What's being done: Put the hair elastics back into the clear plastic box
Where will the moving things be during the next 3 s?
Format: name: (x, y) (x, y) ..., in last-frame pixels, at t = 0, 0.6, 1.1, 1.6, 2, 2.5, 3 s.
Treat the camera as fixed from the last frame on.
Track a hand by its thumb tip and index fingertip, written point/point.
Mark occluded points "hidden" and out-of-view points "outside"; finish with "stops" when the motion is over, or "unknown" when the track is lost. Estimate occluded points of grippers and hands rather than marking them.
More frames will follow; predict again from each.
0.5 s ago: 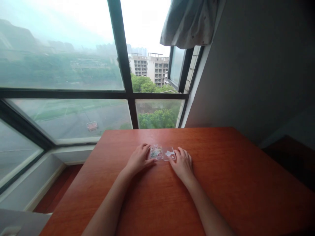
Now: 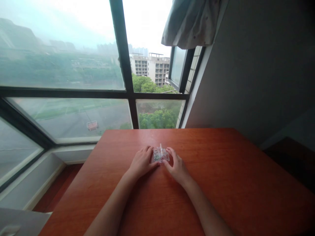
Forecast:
right hand: (165, 160)/(166, 148) (167, 161)/(161, 154) (167, 160)/(160, 155) (166, 160)/(160, 156) (166, 159)/(162, 155) stops

